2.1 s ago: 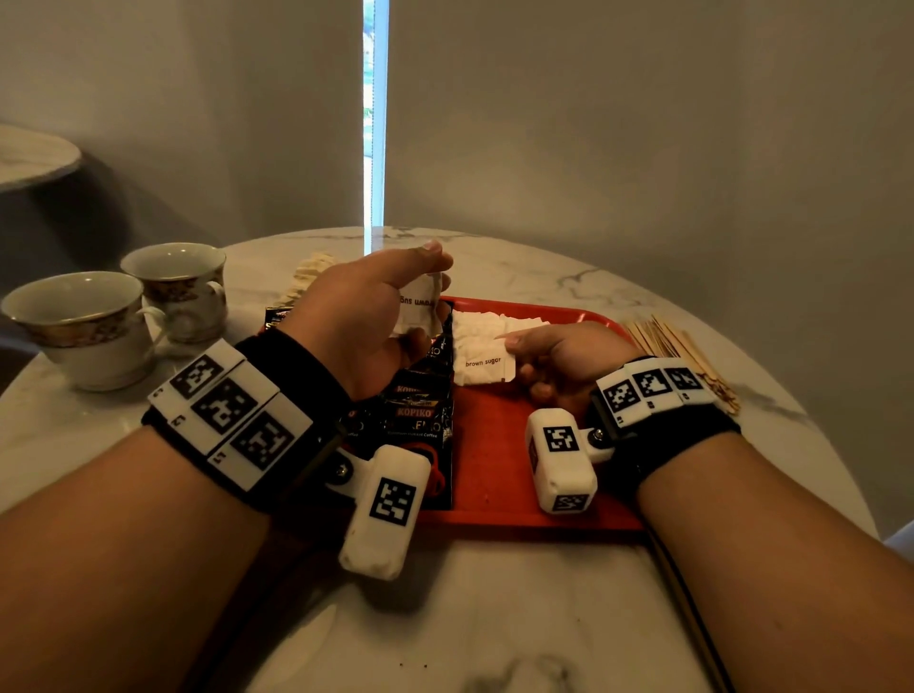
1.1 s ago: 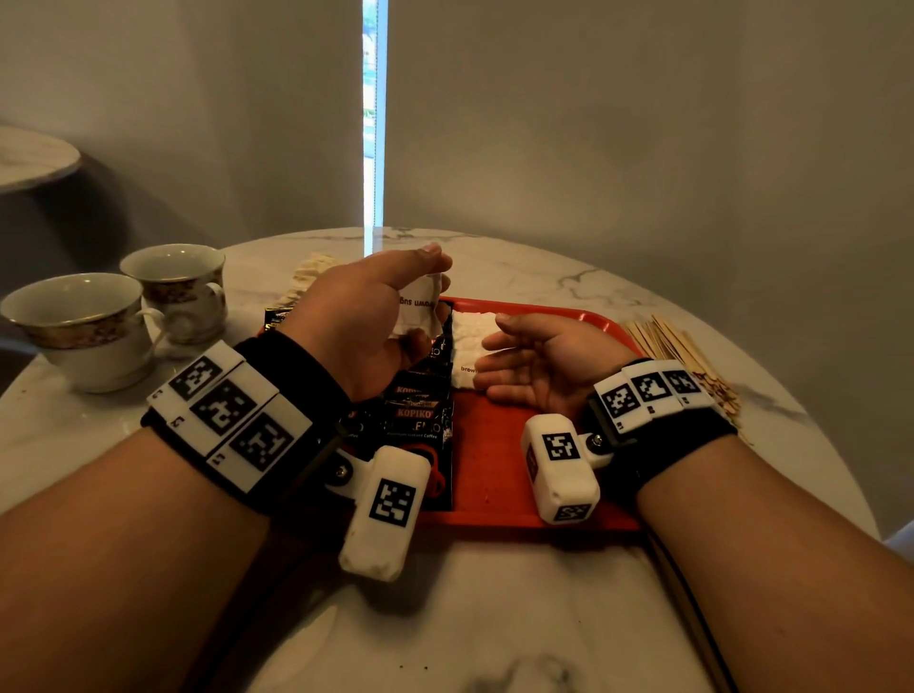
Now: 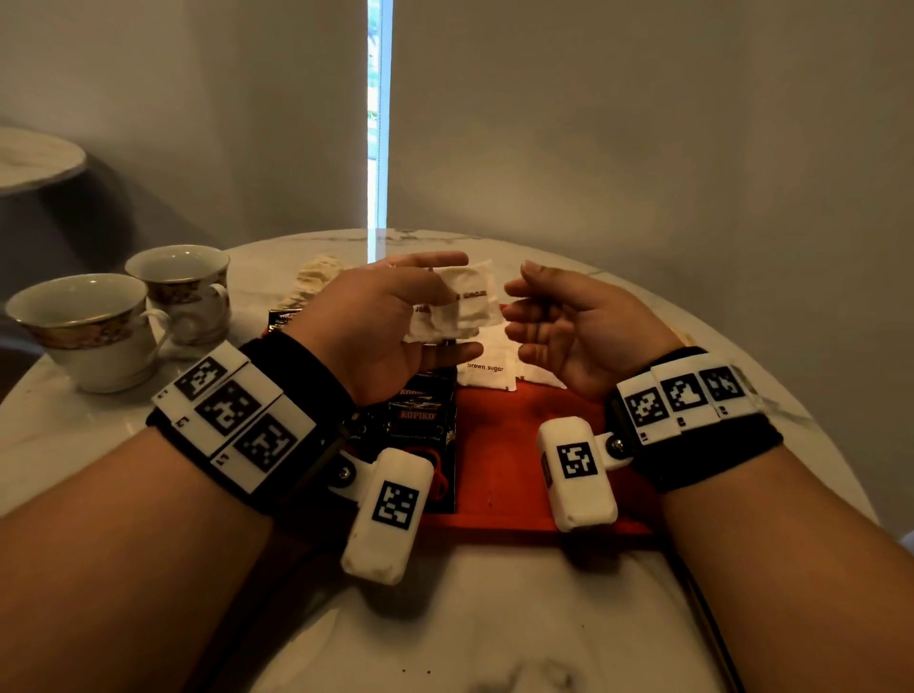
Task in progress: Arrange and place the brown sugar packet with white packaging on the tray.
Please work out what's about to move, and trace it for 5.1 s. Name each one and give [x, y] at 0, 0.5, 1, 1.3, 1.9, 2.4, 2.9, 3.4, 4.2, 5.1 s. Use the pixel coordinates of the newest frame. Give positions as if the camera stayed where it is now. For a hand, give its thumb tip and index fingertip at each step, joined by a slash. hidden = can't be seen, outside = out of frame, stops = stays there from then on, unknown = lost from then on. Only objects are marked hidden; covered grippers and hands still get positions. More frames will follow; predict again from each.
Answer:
bunch of white brown sugar packets: [446, 307] [430, 311] [433, 317] stops
white brown sugar packet: hidden [483, 277] [508, 288] [494, 294] [482, 303] [481, 303] [508, 294] [555, 352] [547, 370] [533, 374]
left hand: [448, 300]/[473, 263] [465, 272]/[464, 264] [476, 267]/[474, 277] [469, 280]/[475, 282] [465, 270]/[466, 284] [462, 273]/[463, 274] [464, 272]/[466, 277] [462, 268]/[463, 274] [463, 270]/[466, 279] [433, 298]/[476, 282]
right hand: [520, 268]/[508, 294] [489, 305]/[493, 299] [501, 290]/[494, 276] [488, 285]/[484, 277] [504, 278]/[498, 283] [507, 283]/[509, 274] [523, 283]/[523, 272] [566, 349]/[558, 333] [548, 333]/[550, 337] [541, 327]/[540, 348]

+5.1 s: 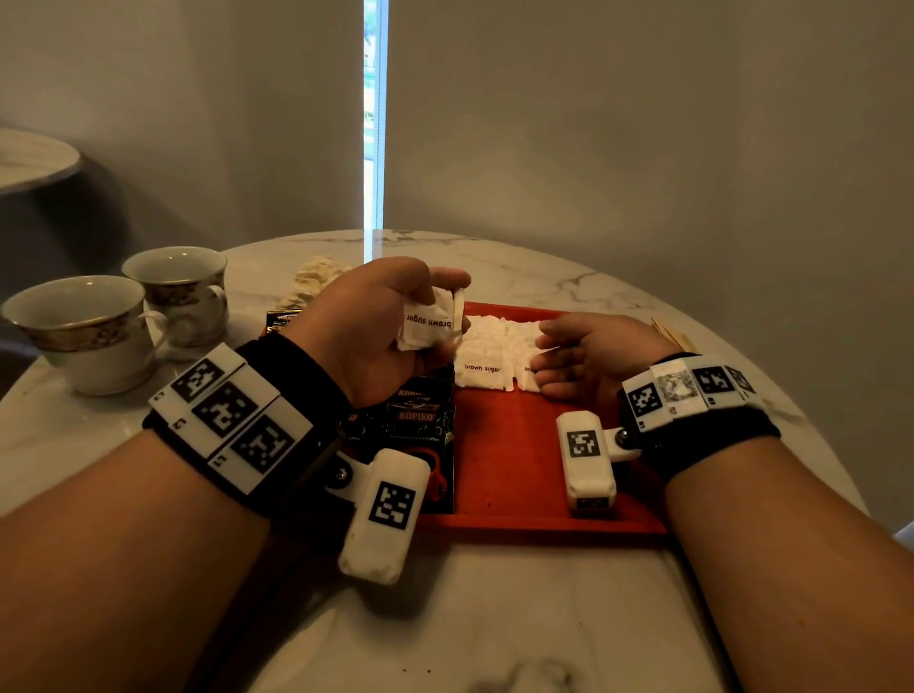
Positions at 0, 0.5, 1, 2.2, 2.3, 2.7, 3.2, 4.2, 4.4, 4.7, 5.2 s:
bunch of white brown sugar packets: [430, 320] [427, 318] [421, 308] [428, 323] [428, 321] [422, 311] [419, 313] [418, 316] [418, 317] [408, 303] [408, 303]
white brown sugar packet: hidden [477, 284] [485, 282] [490, 321] [490, 319] [480, 300] [479, 299] [483, 296] [484, 297] [500, 305] [487, 360]
left hand: [431, 300]/[474, 283] [467, 294]/[460, 274] [454, 248]/[456, 266] [468, 282]/[472, 283] [466, 274]/[469, 281] [455, 262]/[457, 271] [454, 267]/[453, 266] [458, 280]/[459, 267] [458, 285]/[459, 269] [425, 270]/[437, 259] [424, 269]/[438, 259]
right hand: [538, 328]/[537, 349] [496, 283]/[494, 291] [489, 304]/[481, 292] [475, 288]/[481, 288] [475, 286]/[480, 286] [512, 286]/[508, 278] [497, 291]/[494, 284] [503, 295]/[503, 285] [503, 297]/[504, 287] [515, 308]/[521, 298] [505, 364]/[497, 351]

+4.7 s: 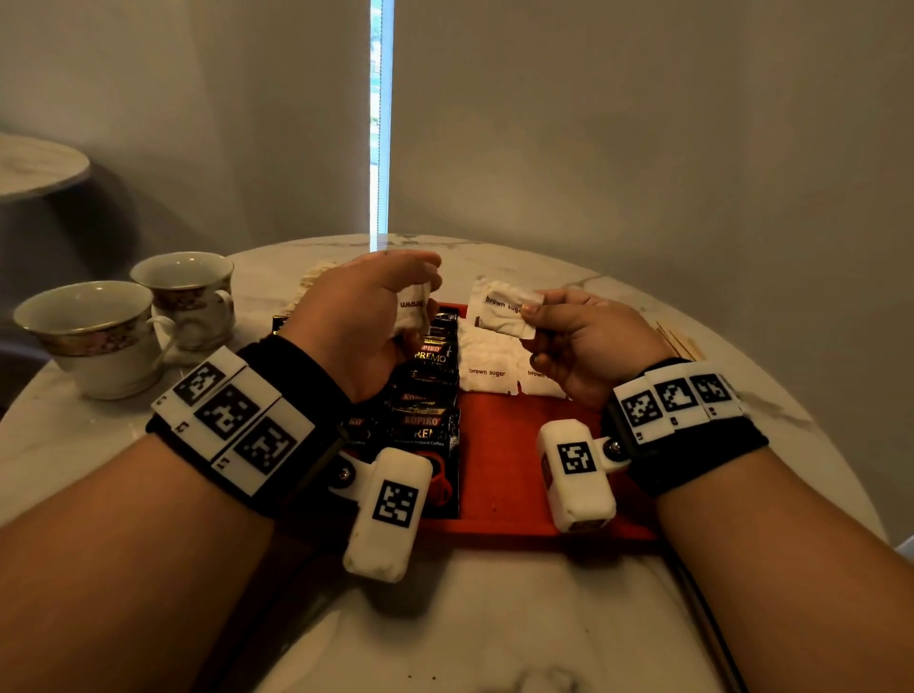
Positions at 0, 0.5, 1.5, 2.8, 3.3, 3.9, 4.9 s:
bunch of white brown sugar packets: [413, 307] [412, 307] [414, 308] [427, 309] [423, 308] [421, 310] [433, 326]
white brown sugar packet: [504, 309] [491, 364] [491, 377] stops
white brown sugar packet: hidden hidden hidden hidden [474, 289] [516, 304] [494, 324]
left hand: [430, 274]/[442, 264] [429, 273]/[442, 264] [431, 276]/[444, 267] [418, 297]/[461, 265] [461, 283]/[460, 260] [450, 251]/[461, 267] [473, 279]/[473, 286]
right hand: [519, 311]/[526, 302] [510, 368]/[501, 355] [519, 354]/[510, 357] [513, 316]/[506, 338] [490, 299]/[486, 298] [514, 293]/[512, 282] [483, 296]/[485, 300]

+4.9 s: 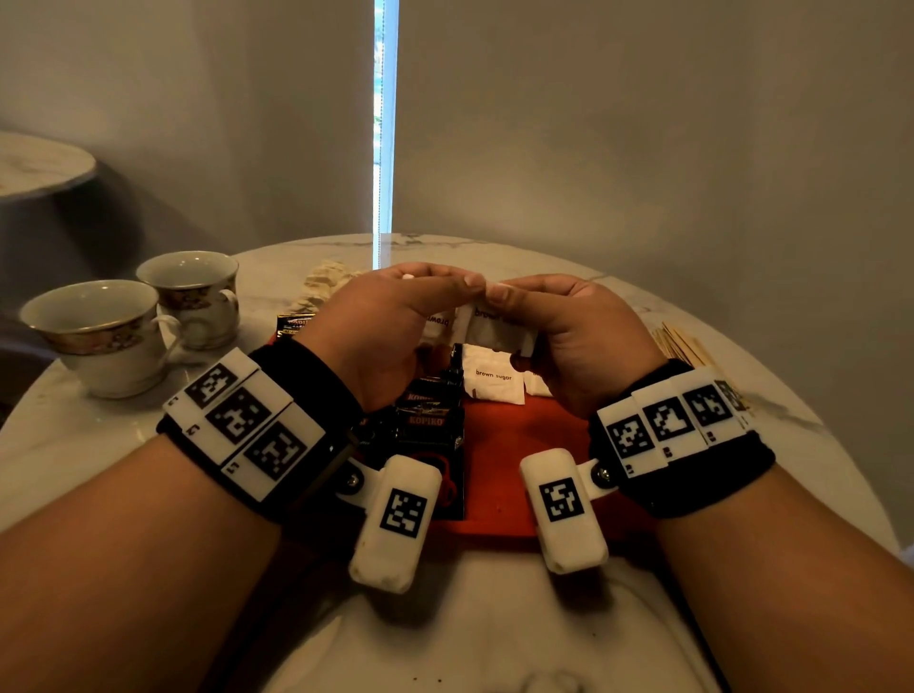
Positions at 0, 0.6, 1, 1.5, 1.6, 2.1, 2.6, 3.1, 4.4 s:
bunch of white brown sugar packets: [438, 326] [424, 313] [428, 316] [425, 317] [426, 321] [434, 316] [426, 311] [426, 312] [444, 306]
white brown sugar packet: [500, 324] [483, 301] [489, 304] [480, 299] [482, 303] [501, 307] [573, 352] [552, 385] [547, 387]
left hand: [478, 279]/[478, 286] [460, 267]/[456, 269] [464, 273]/[462, 273] [475, 280]/[470, 276] [475, 284]/[469, 279] [463, 268]/[469, 283] [456, 264]/[464, 274] [456, 264]/[465, 274] [449, 292]/[470, 270]
right hand: [489, 296]/[491, 300] [522, 290]/[522, 285] [504, 303]/[501, 300] [509, 288]/[508, 294] [511, 283]/[498, 288] [516, 290]/[519, 290] [587, 347]/[573, 334] [567, 373]/[555, 362] [572, 281]/[565, 290]

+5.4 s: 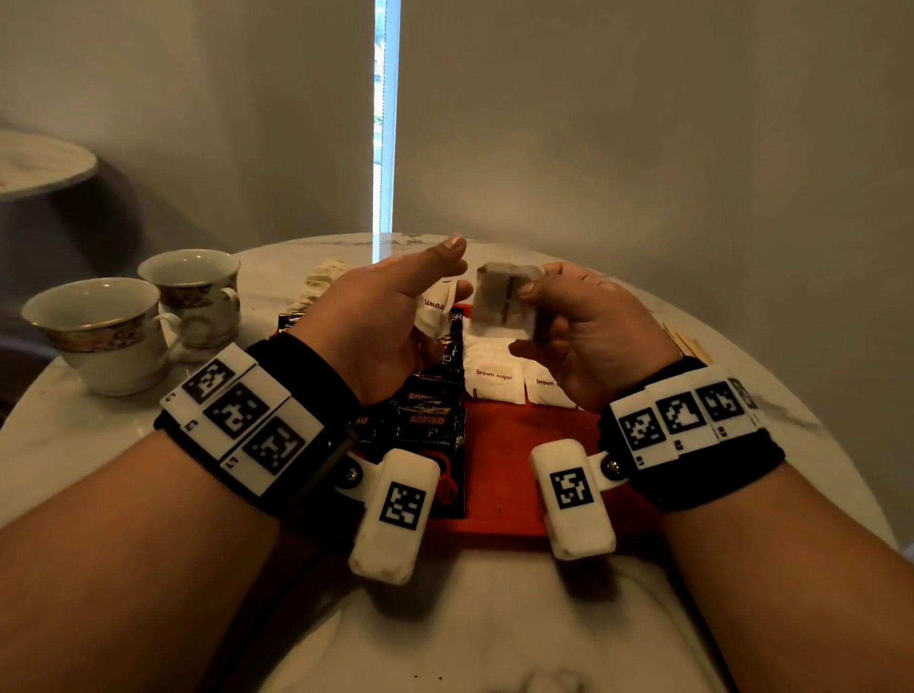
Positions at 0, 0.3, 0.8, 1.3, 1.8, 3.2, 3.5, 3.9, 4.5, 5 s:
white brown sugar packet: [506, 300] [511, 314] [502, 320] [497, 310] [493, 306] [501, 382] [495, 384] stops
white brown sugar packet: hidden hidden hidden hidden hidden hidden hidden hidden [420, 307] [458, 286]
left hand: [461, 241]/[471, 268] [483, 268]/[482, 271] [479, 282]/[487, 276] [467, 281]/[468, 271] [474, 282]/[475, 277] [455, 260]/[447, 271] [453, 258]/[446, 269] [452, 258]/[444, 270] [413, 294]/[455, 272] [458, 279]/[458, 255]
right hand: [519, 291]/[520, 285] [503, 293]/[498, 284] [498, 287]/[490, 292] [510, 288]/[502, 292] [515, 292]/[512, 286] [518, 367]/[511, 362] [516, 367]/[503, 361] [522, 348]/[516, 352] [501, 332]/[493, 370] [518, 290]/[503, 317]

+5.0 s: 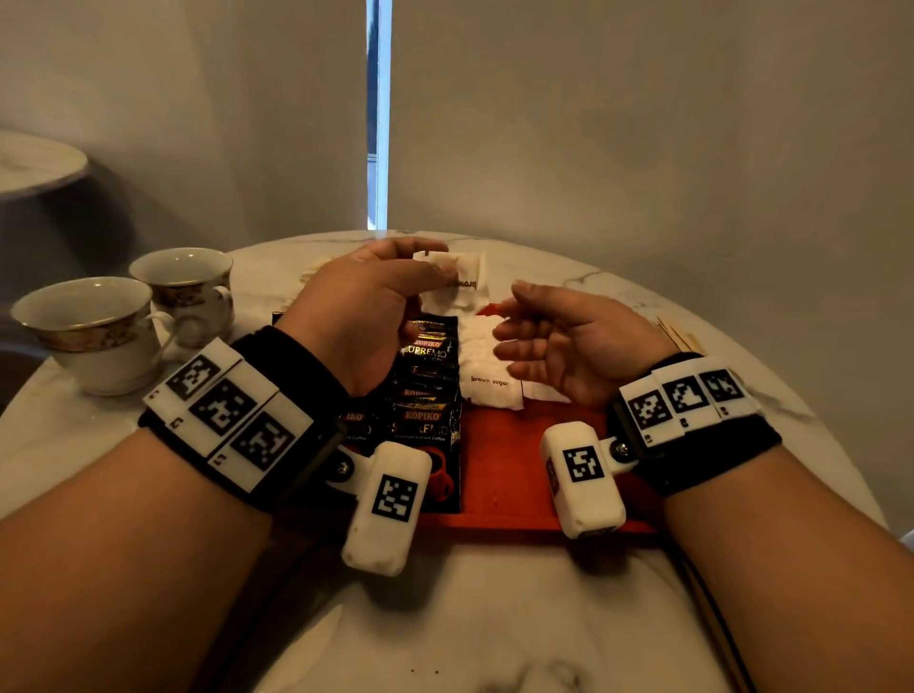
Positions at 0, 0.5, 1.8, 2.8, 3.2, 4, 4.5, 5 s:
white brown sugar packet: [451, 281] [478, 274] [490, 305] [478, 297] [479, 297] [529, 289] [557, 362] [553, 384]
left hand: [451, 274]/[451, 251] [449, 257]/[457, 246] [466, 264]/[470, 271] [460, 267]/[454, 266] [462, 265]/[460, 268] [462, 277]/[466, 271] [449, 267]/[454, 264] [448, 268]/[453, 265]
right hand: [512, 285]/[497, 312] [491, 301]/[497, 294] [500, 268]/[484, 284] [518, 259]/[500, 275] [504, 282]/[501, 284] [520, 274]/[530, 265] [555, 348]/[554, 348] [547, 364]/[550, 368]

